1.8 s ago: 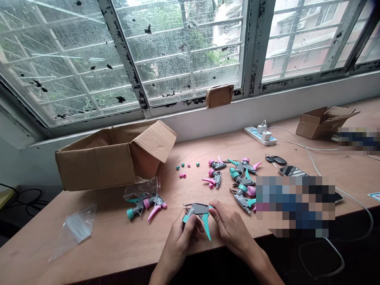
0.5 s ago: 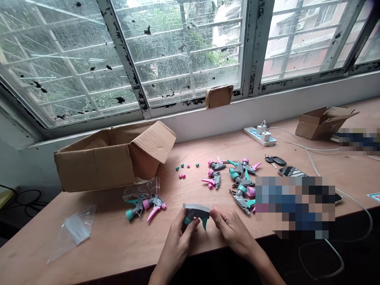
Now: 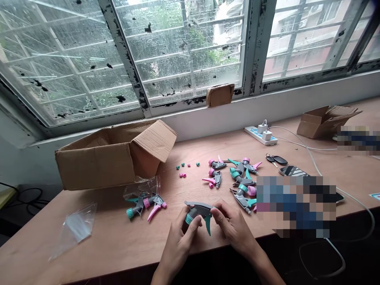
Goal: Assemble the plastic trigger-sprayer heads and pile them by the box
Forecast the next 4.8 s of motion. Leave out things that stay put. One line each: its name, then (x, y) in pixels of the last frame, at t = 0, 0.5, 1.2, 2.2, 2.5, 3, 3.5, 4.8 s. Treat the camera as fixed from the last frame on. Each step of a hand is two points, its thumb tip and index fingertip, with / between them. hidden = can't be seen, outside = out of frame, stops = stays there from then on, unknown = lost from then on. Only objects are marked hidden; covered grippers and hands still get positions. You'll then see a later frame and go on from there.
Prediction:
grey sprayer head with teal trigger: (200, 211) (200, 210) (200, 209) (166, 194) (146, 206) (138, 221) stops
left hand: (201, 216)/(202, 220) (197, 213)/(199, 221) (198, 214)/(200, 220) (171, 203)/(173, 205) (156, 203)/(162, 202) (153, 206)/(164, 196) (202, 219)/(209, 217) (206, 187)/(208, 174)
right hand: (210, 208)/(212, 219) (208, 212)/(210, 222) (210, 206)/(212, 222) (212, 204)/(207, 204) (210, 206)/(205, 207) (210, 208)/(205, 211) (207, 209)/(204, 218) (207, 211)/(210, 225)

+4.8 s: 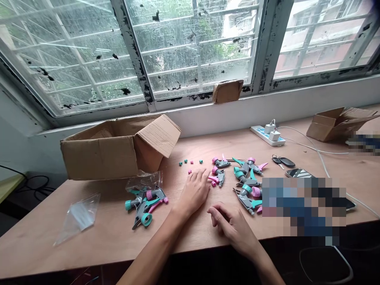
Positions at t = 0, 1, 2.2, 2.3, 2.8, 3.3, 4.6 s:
grey sprayer head with pink trigger: (220, 177) (221, 192) (216, 198) (218, 197) (220, 200) (219, 205) (203, 206)
small pink nozzle cap: hidden (194, 191) (204, 213) (205, 216) (206, 208) hidden hidden
left hand: (208, 185)/(211, 172) (215, 219)/(222, 211) (206, 215)/(211, 208) (210, 219)/(214, 208) (207, 217)/(213, 203) (216, 225)/(215, 220) (201, 209)/(198, 203)
right hand: (210, 209)/(212, 223) (213, 209)/(213, 221) (208, 220)/(198, 206) (208, 220)/(200, 207) (214, 215)/(206, 204) (220, 201)/(217, 199) (223, 198)/(218, 195)

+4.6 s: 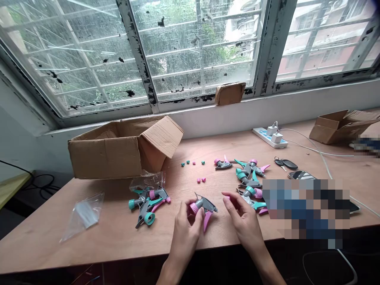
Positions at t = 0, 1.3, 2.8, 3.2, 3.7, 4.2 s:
left hand: (204, 209)/(200, 203) (196, 205)/(197, 212) (197, 205)/(198, 211) (196, 205)/(198, 211) (197, 206)/(200, 210) (196, 205)/(198, 214)
right hand: (225, 198)/(221, 195) (224, 202)/(215, 207) (214, 209)/(211, 210) (212, 211)/(211, 209) (214, 208)/(210, 206) (213, 210)/(210, 213)

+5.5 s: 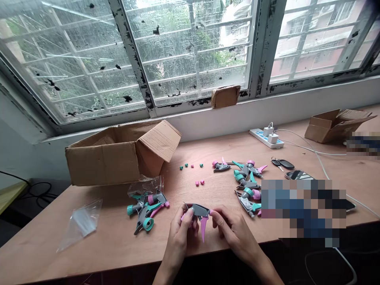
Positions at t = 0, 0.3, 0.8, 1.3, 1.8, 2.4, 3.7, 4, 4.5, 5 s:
left hand: (193, 209)/(196, 214) (194, 208)/(197, 212) (197, 211)/(199, 217) (194, 210)/(198, 214) (196, 211)/(200, 216) (193, 210)/(197, 211) (197, 211)/(200, 223) stops
right hand: (213, 213)/(211, 222) (210, 216)/(208, 214) (216, 210)/(217, 229) (211, 216)/(209, 212) (215, 212)/(212, 221) (209, 217)/(209, 216) (212, 214)/(211, 223) (214, 214)/(214, 230) (213, 215)/(209, 216) (215, 216)/(211, 225)

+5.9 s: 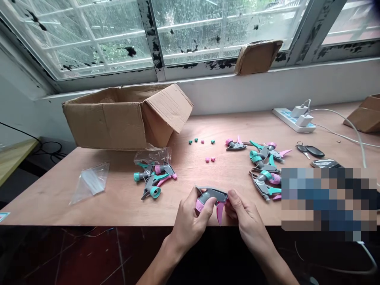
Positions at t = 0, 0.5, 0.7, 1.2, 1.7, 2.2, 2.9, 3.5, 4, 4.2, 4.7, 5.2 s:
grey sprayer head with pink trigger: (215, 196) (222, 203) (232, 208) (230, 213) (195, 178) (178, 176) (175, 180) stops
grey sprayer head with pink trigger: hidden hidden hidden hidden hidden hidden hidden hidden (295, 190) (295, 190) (289, 181) (283, 178)
small pink nozzle cap: hidden hidden hidden hidden (203, 170) (183, 170) stops
left hand: (213, 199)/(209, 200) (218, 205)/(217, 229) (233, 213)/(228, 233) (229, 222)/(232, 223) (190, 184)/(189, 178) (169, 186)/(178, 171) (200, 195)/(202, 185) (199, 194)/(203, 188) (200, 196)/(203, 190) stops
right hand: (228, 193)/(229, 212) (237, 203)/(240, 221) (248, 202)/(253, 224) (244, 192)/(246, 219) (238, 185)/(237, 193) (256, 187)/(258, 180) (210, 170)/(202, 164) (206, 177)/(200, 168) (239, 189)/(229, 180) (251, 193)/(244, 188) (273, 196)/(270, 189) (272, 188)/(278, 181)

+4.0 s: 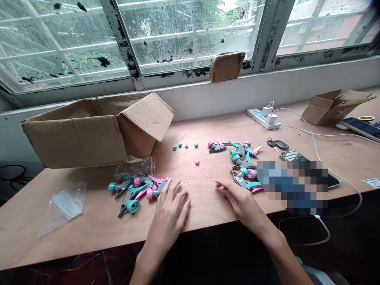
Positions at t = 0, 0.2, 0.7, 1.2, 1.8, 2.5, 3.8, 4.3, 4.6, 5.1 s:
grey sprayer head with pink trigger: (263, 183) (263, 183) (262, 176) (257, 174) (264, 164) (177, 183) (184, 196) (185, 197) (185, 200) (183, 200)
small pink nozzle cap: hidden hidden hidden hidden hidden (214, 189) (204, 189) (204, 193) stops
left hand: (187, 202)/(189, 195) (188, 203)/(190, 196) (189, 203)/(190, 195) (188, 203)/(190, 195) (189, 204)/(192, 196) (185, 190)/(186, 184) (193, 196)/(195, 192) (195, 197)/(197, 193) (195, 198)/(200, 193) (192, 197)/(196, 194)
right hand: (222, 189)/(212, 182) (232, 192)/(227, 188) (252, 191)/(249, 185) (250, 184)/(255, 177) (261, 177)/(261, 180) (204, 185)/(201, 176) (205, 193)/(203, 190) (204, 197)/(202, 193) (204, 196)/(200, 197) (204, 199)/(200, 192)

